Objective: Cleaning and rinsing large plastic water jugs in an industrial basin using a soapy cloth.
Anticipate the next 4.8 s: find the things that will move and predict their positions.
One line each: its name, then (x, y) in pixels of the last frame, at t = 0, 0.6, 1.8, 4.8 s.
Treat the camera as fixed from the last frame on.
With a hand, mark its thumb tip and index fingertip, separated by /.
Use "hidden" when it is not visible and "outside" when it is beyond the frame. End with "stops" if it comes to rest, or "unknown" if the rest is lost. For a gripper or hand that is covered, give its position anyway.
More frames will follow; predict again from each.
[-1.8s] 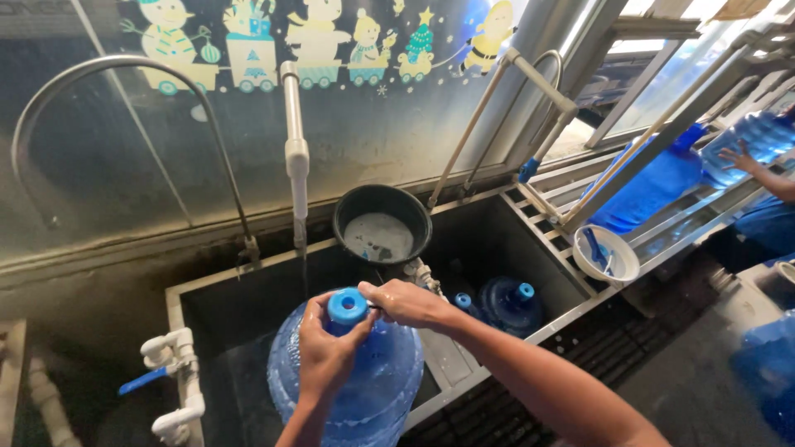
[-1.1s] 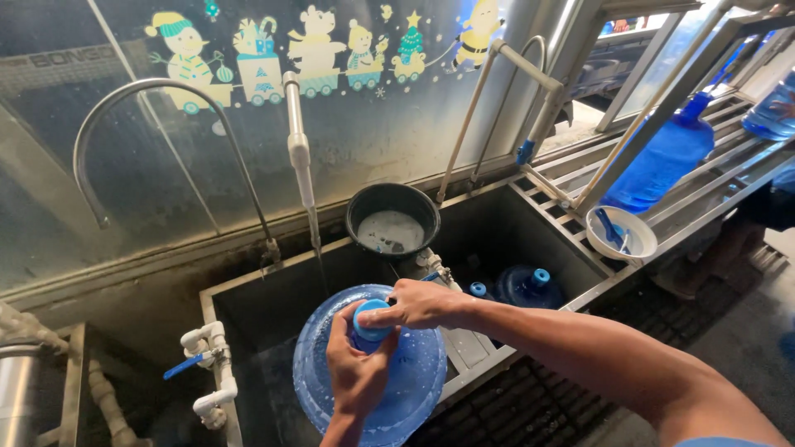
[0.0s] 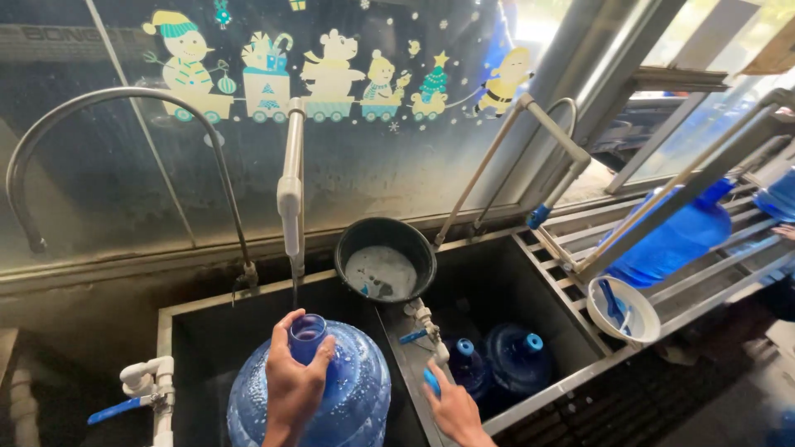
large blue plastic water jug: (311, 387) (313, 367) (274, 352) (281, 338)
light blue jug cap: (432, 380) (429, 420) hidden (432, 391)
left hand: (330, 343)/(305, 315) (309, 306)/(299, 310) (270, 296)/(256, 284) (204, 285)/(180, 274)
right hand: (426, 388)/(431, 363) (415, 423)/(426, 399) (257, 265)/(259, 269) unknown

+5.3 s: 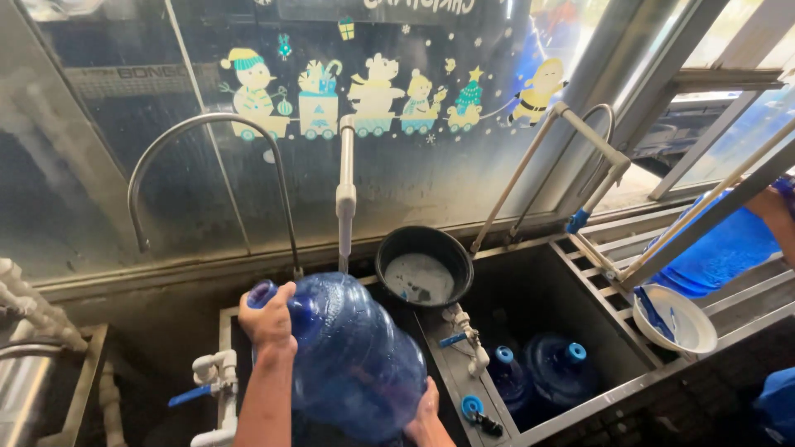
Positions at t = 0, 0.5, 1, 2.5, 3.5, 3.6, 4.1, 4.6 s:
large blue plastic water jug: (345, 358) (357, 364) (324, 384) (345, 390) (331, 399) (317, 409) (322, 398) (332, 371)
left hand: (293, 282)/(268, 284) (320, 284)/(304, 277) (247, 347)/(235, 326) (310, 391)/(300, 377) (238, 397)/(217, 393) (240, 389)/(222, 387) (236, 386)/(222, 390) (232, 388)/(217, 393)

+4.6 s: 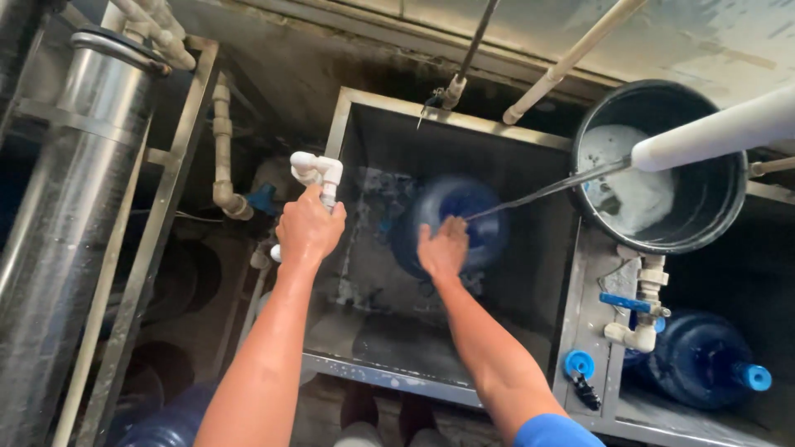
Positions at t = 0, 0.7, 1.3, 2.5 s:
large blue plastic water jug: (450, 226) (438, 221) (438, 273) (427, 268)
left hand: (338, 206)/(322, 197) (336, 211)/(321, 205) (338, 205)/(322, 199) (416, 253)/(418, 227)
right hand: (424, 227)/(451, 218) (438, 209)/(452, 187) (394, 246)/(390, 221) (442, 275)/(477, 268)

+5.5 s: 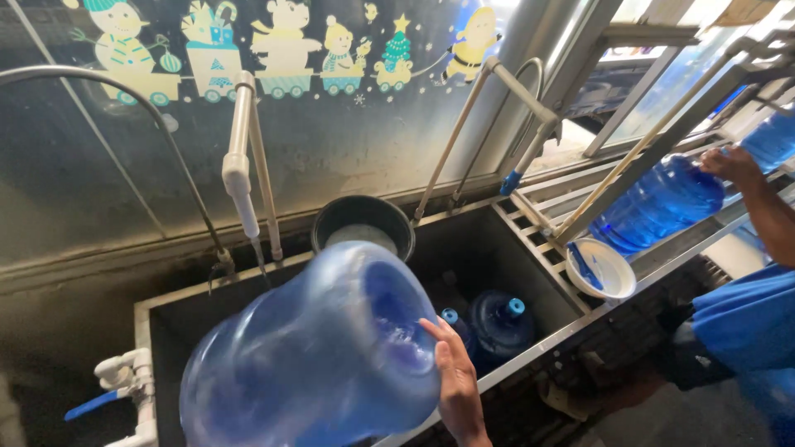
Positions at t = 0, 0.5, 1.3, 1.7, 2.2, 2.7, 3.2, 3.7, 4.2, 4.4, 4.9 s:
large blue plastic water jug: (313, 354) (266, 378) (288, 405) (275, 389) (266, 369) (266, 360) (277, 386) (273, 423) outside outside outside
light blue jug cap: (424, 369) (424, 369) (381, 352) (269, 270) (248, 265) (247, 277) (270, 278) (279, 284) (290, 291) (293, 295) (273, 310)
left hand: (191, 417)/(202, 410) (195, 316)/(173, 289) (246, 282)/(254, 277) (231, 307)/(246, 289) (224, 294)/(223, 281) (224, 288)/(228, 286) (255, 291)/(262, 279) (272, 298)/(267, 289) (264, 316)/(270, 297) (252, 319)/(261, 302) (237, 304)/(250, 305)
right hand: (439, 344)/(417, 324) (429, 387)/(428, 382) (374, 359)/(373, 339) (255, 267)/(263, 263) (247, 261)/(249, 247) (245, 284)/(245, 270) (269, 292)/(270, 266) (263, 289)/(279, 267) (276, 301)/(281, 280) (285, 307)/(281, 288) (261, 334)/(255, 301)

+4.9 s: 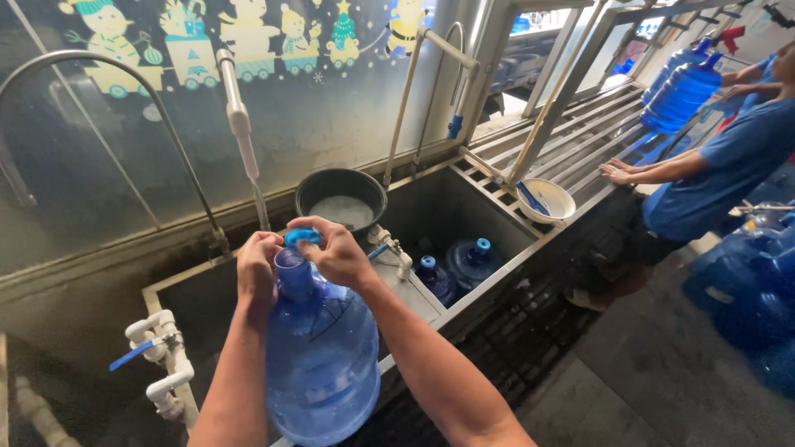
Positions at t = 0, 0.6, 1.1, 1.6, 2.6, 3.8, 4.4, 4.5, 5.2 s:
large blue plastic water jug: (318, 351) (319, 357) (313, 340) (314, 339) (311, 345) (319, 351) (321, 362) (323, 359) (395, 318)
light blue jug cap: (302, 237) (295, 260) (298, 260) (307, 264) hidden hidden (327, 297) (329, 295) (413, 285)
left hand: (273, 239)/(282, 241) (287, 239)/(307, 245) (291, 248)/(310, 249) (301, 263)/(314, 247) (306, 267)/(311, 257) (311, 277)/(308, 264) (318, 285)/(317, 272) (320, 281)/(316, 268) (396, 274)/(392, 258)
right hand: (300, 244)/(290, 223) (287, 284)/(283, 252) (275, 285)/(292, 244) (316, 251)/(304, 250) (321, 255)/(310, 246) (325, 258)/(319, 239) (333, 267)/(320, 252) (333, 268)/(318, 252) (390, 309)/(401, 268)

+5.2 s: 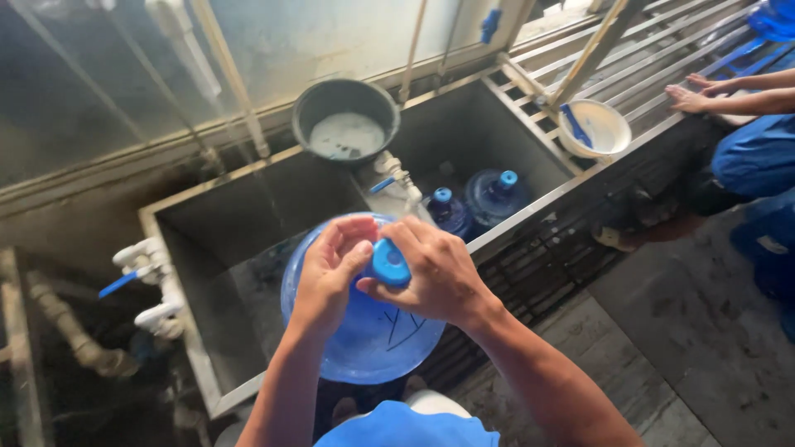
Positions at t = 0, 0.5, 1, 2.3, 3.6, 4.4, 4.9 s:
large blue plastic water jug: (365, 302) (452, 273) (500, 220) (550, 15) (575, 15) (586, 66) hidden
light blue jug cap: (391, 262) (506, 214) (550, 155) outside outside hidden hidden
left hand: (372, 246)/(371, 221) (447, 218)/(447, 200) (470, 220)/(451, 185) (548, 41)/outside (517, 98)/(506, 96) (486, 227)/(475, 229) (464, 230)/(455, 227)
right hand: (360, 290)/(379, 238) (480, 222)/(500, 198) (528, 163)/(547, 140) outside (540, 48)/(545, 20) (500, 209)/(495, 198) (496, 211)/(494, 201)

